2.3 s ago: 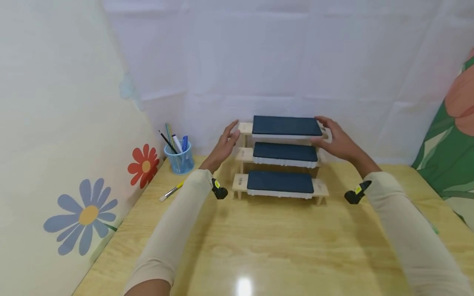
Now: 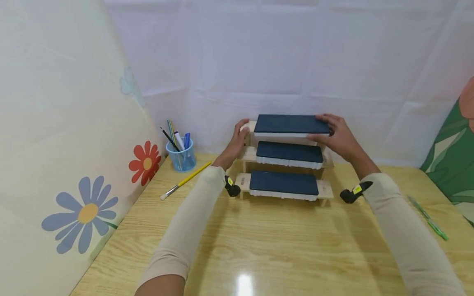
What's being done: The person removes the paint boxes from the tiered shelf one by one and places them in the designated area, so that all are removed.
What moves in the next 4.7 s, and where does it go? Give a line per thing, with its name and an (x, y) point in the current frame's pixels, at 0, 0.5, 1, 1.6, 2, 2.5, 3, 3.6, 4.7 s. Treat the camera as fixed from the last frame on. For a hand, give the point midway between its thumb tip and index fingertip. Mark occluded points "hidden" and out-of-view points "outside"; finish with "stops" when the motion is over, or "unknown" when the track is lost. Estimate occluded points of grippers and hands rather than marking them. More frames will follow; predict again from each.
white paint box with dark blue lid: (293, 125) (295, 125) (303, 123) (313, 122) (324, 121) (340, 122) (352, 126) (368, 131) (384, 145)
right hand: (297, 126) (299, 126) (308, 125) (319, 126) (330, 125) (346, 127) (359, 131) (375, 137) (389, 151)

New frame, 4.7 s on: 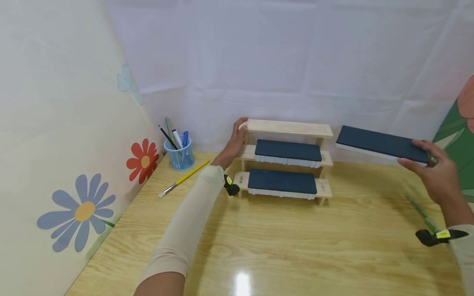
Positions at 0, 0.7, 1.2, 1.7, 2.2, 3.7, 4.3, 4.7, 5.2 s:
white paint box with dark blue lid: (382, 145) (372, 166) (362, 175) (358, 178) (357, 180) (352, 181) stops
left hand: (232, 122) (232, 121) (232, 122) (232, 122) (228, 128) (229, 145) stops
right hand: (388, 150) (376, 168) (366, 175) (362, 182) (359, 183) (307, 155) (296, 156) (297, 154) (301, 152)

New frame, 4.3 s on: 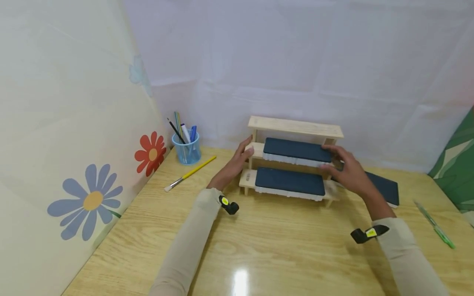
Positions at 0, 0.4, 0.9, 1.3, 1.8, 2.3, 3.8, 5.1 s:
white paint box with dark blue lid: (297, 152) (298, 150) (300, 150) (310, 149) (326, 151) (345, 154) (389, 171) (377, 190)
right hand: (305, 156) (306, 154) (310, 153) (320, 154) (338, 157) (357, 162) (401, 181) (389, 198)

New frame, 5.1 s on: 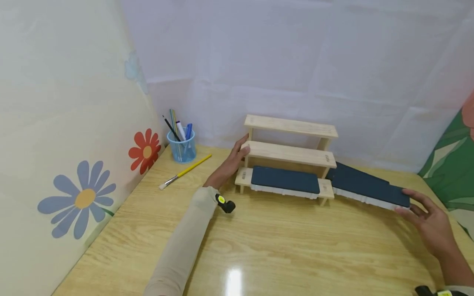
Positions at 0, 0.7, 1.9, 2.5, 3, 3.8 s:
white paint box with dark blue lid: (370, 188) (366, 197) (360, 203) (367, 209) stops
left hand: (233, 141) (233, 141) (230, 144) (230, 168) stops
right hand: (381, 196) (377, 202) (366, 209) (362, 196) (305, 186) (292, 186)

